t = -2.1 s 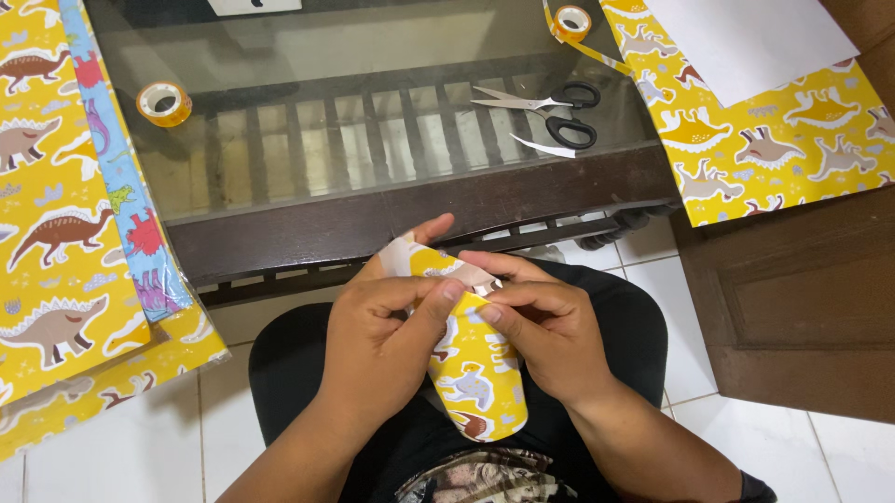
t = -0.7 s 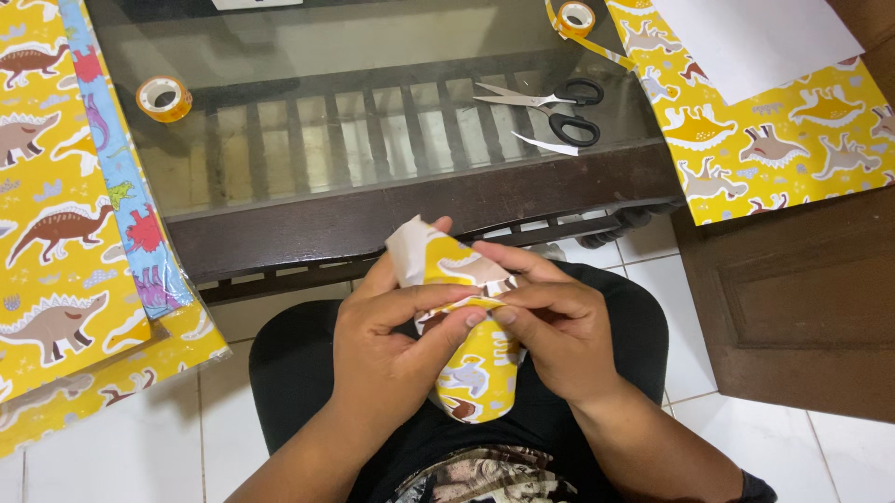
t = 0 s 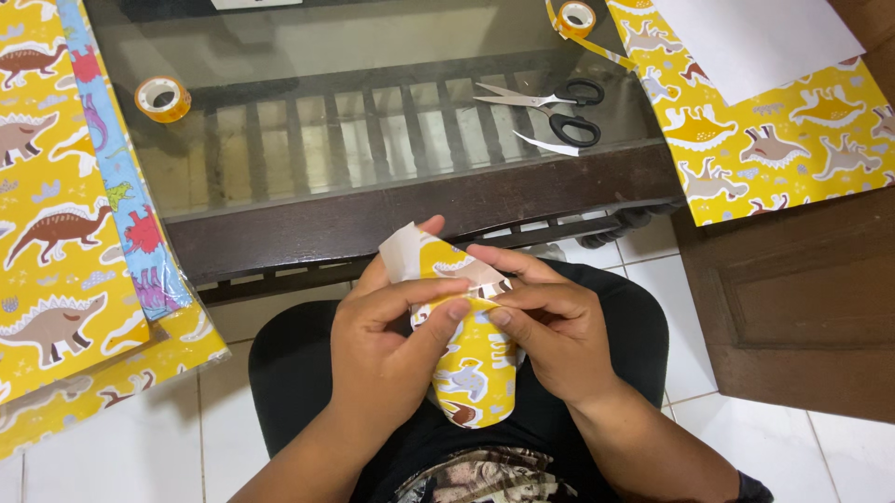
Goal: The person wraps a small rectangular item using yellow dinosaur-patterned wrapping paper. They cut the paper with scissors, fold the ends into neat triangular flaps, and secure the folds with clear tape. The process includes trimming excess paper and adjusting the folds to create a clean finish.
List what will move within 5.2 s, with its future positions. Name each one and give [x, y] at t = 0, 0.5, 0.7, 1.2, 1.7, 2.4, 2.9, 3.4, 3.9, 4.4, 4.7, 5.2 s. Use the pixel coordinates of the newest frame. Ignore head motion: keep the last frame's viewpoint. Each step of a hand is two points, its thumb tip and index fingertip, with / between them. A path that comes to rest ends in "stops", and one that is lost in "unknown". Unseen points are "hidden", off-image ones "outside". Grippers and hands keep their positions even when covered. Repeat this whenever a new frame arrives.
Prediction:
yellow dinosaur-paper wrapped package: [466, 328] [477, 314] [481, 314] [485, 320] [498, 343] [504, 428] [516, 427] [513, 405] [510, 282] [504, 319] [488, 351] [461, 308]
left hand: [460, 310]/[459, 282] [468, 326]/[465, 304] [461, 332]/[464, 309] [459, 333]/[445, 307] [443, 324]/[453, 302] [501, 365]/[519, 355] [499, 369]/[507, 355] [501, 326]/[498, 321] [494, 334]/[466, 290] [452, 314]/[457, 303] [439, 307]/[446, 300] [426, 213]/[461, 200]
right hand: [497, 315]/[484, 303] [519, 312]/[511, 302] [527, 317]/[515, 304] [542, 306]/[528, 295] [554, 301]/[538, 300] [478, 329]/[459, 349] [484, 313]/[440, 322] [492, 307]/[455, 316] [573, 286]/[563, 278] [620, 367]/[597, 293] [495, 329]/[444, 287] [494, 325]/[484, 267]

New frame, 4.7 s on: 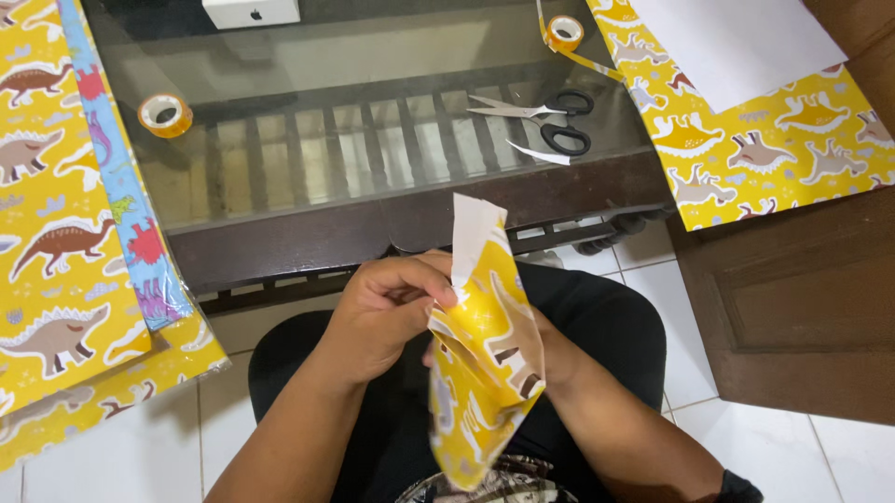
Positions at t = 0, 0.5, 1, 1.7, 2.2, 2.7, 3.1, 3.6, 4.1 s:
yellow dinosaur-paper wrapped package: [482, 349] [457, 307] [470, 302] [473, 290] [477, 287] [480, 284] [486, 289] [488, 305] [482, 307]
left hand: [434, 306]/[441, 299] [420, 213]/[455, 201] [421, 276]/[416, 262] [442, 302]/[438, 272] [455, 312]/[447, 282] [458, 320]/[448, 288] [455, 328]/[452, 294] [469, 331]/[459, 291] [491, 312]/[475, 287]
right hand: [489, 327]/[440, 286] [490, 324]/[479, 267] [492, 332]/[492, 292] [498, 317]/[516, 261] [511, 299]/[517, 269] [515, 307]/[522, 283] [512, 316]/[517, 290] [511, 303]/[514, 269] [500, 317]/[505, 287]

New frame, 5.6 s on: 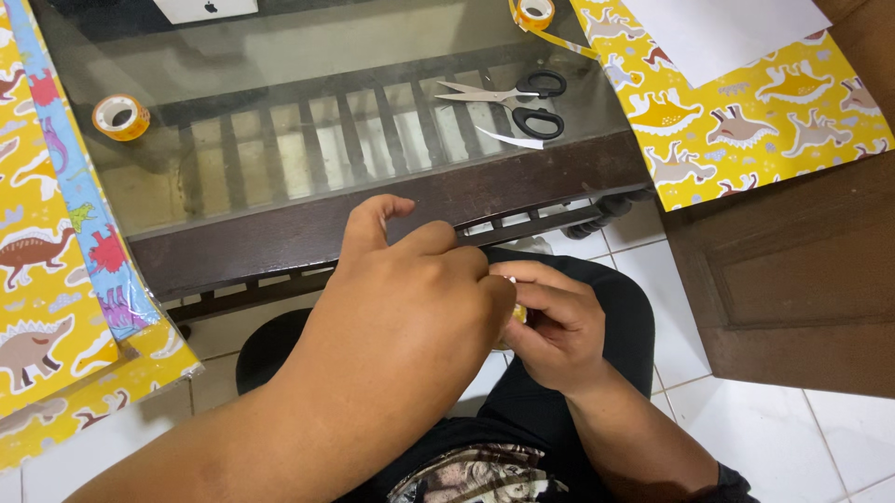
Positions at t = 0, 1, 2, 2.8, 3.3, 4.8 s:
yellow dinosaur-paper wrapped package: [515, 310] [519, 321] [526, 319] [483, 299] [481, 305] [480, 310]
left hand: [474, 321]/[477, 317] [465, 341]/[476, 318] [481, 333]/[480, 315] [490, 329]/[467, 301] [494, 327]/[481, 293] [499, 333]/[496, 321]
right hand: [495, 317]/[494, 292] [487, 326]/[487, 311] [497, 327]/[502, 303] [507, 306]/[518, 285] [494, 319]/[510, 291] [499, 325]/[505, 306]

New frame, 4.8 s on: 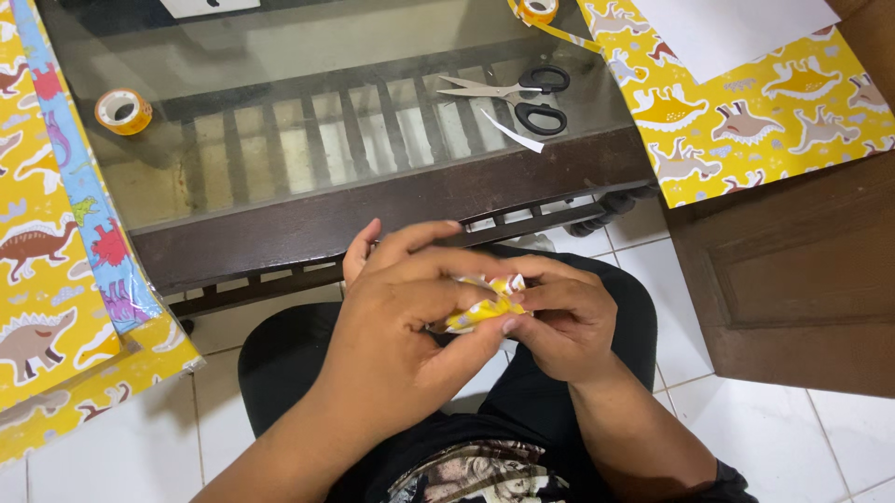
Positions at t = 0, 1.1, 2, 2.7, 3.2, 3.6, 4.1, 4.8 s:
yellow dinosaur-paper wrapped package: [485, 305] [485, 307] [483, 314] [491, 298] [500, 287] [519, 269] [496, 280] [493, 286]
left hand: [505, 327]/[502, 315] [502, 310]/[487, 296] [511, 321]/[507, 297] [499, 312]/[483, 251] [502, 303]/[491, 274] [492, 311]/[477, 281] [464, 316]/[481, 295] [465, 319]/[480, 296]
right hand: [504, 320]/[511, 301] [507, 315]/[510, 307] [518, 319]/[504, 312] [522, 302]/[516, 292] [528, 295]/[523, 288] [560, 286]/[553, 269] [529, 314]/[508, 300] [523, 297]/[500, 280]

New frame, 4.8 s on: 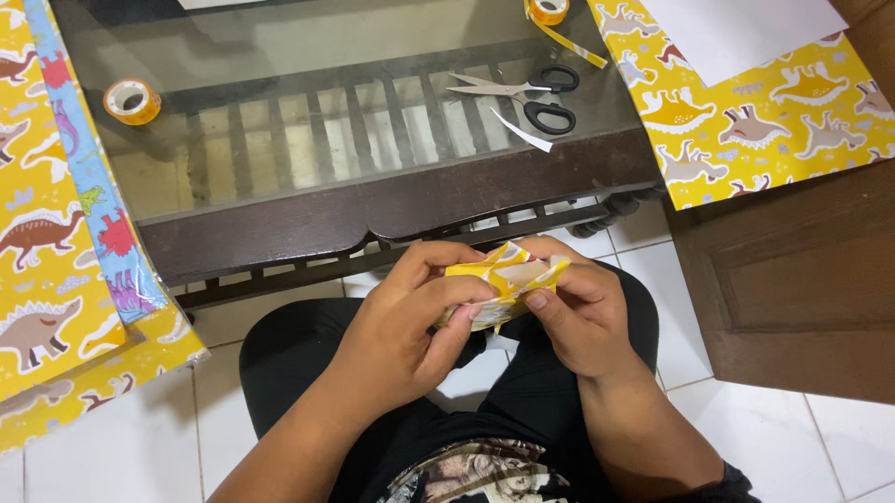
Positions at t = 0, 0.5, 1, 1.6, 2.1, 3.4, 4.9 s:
yellow dinosaur-paper wrapped package: [503, 282] [503, 295] [498, 295] [498, 277] [461, 134] [419, 77] [420, 125]
left hand: [475, 314]/[491, 291] [475, 322]/[485, 279] [480, 323]/[488, 279] [473, 305]/[480, 263] [414, 85]/[414, 66] outside outside/[372, 1]
right hand: [532, 294]/[509, 277] [534, 316]/[502, 311] [530, 306]/[501, 306] [522, 305]/[509, 274] [496, 63]/[505, 47] outside [392, 2]/outside

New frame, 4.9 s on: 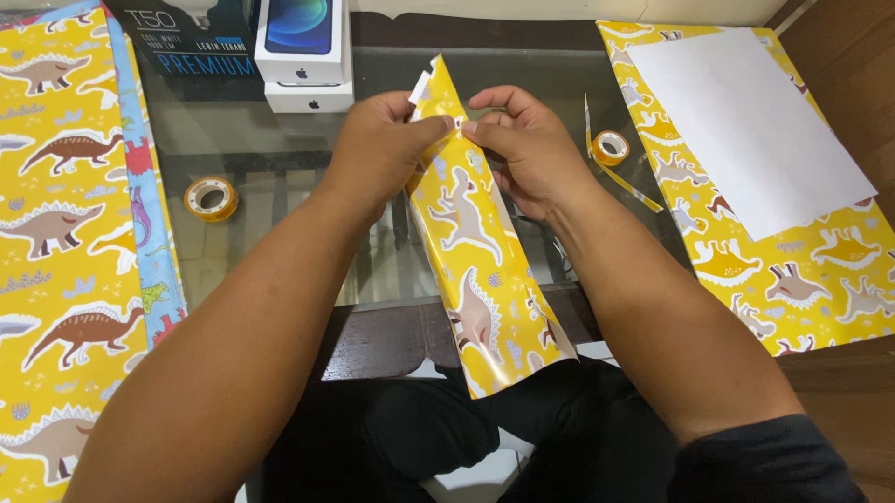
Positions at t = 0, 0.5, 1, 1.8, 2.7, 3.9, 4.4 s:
yellow dinosaur-paper wrapped package: [475, 240] [502, 155] [512, 60] [552, 62] [543, 68] [542, 70] [536, 80]
left hand: [446, 120]/[447, 119] [439, 44]/[420, 13] [505, 144]/[516, 148] [491, 138]/[469, 113] [489, 138]/[476, 133] [482, 135]/[474, 139] [452, 120]/[460, 137]
right hand: [469, 126]/[472, 105] [504, 157]/[499, 114] [534, 89]/[524, 38] [535, 103]/[535, 44] [532, 116]/[519, 61] [530, 115]/[520, 59] [526, 119]/[514, 66]

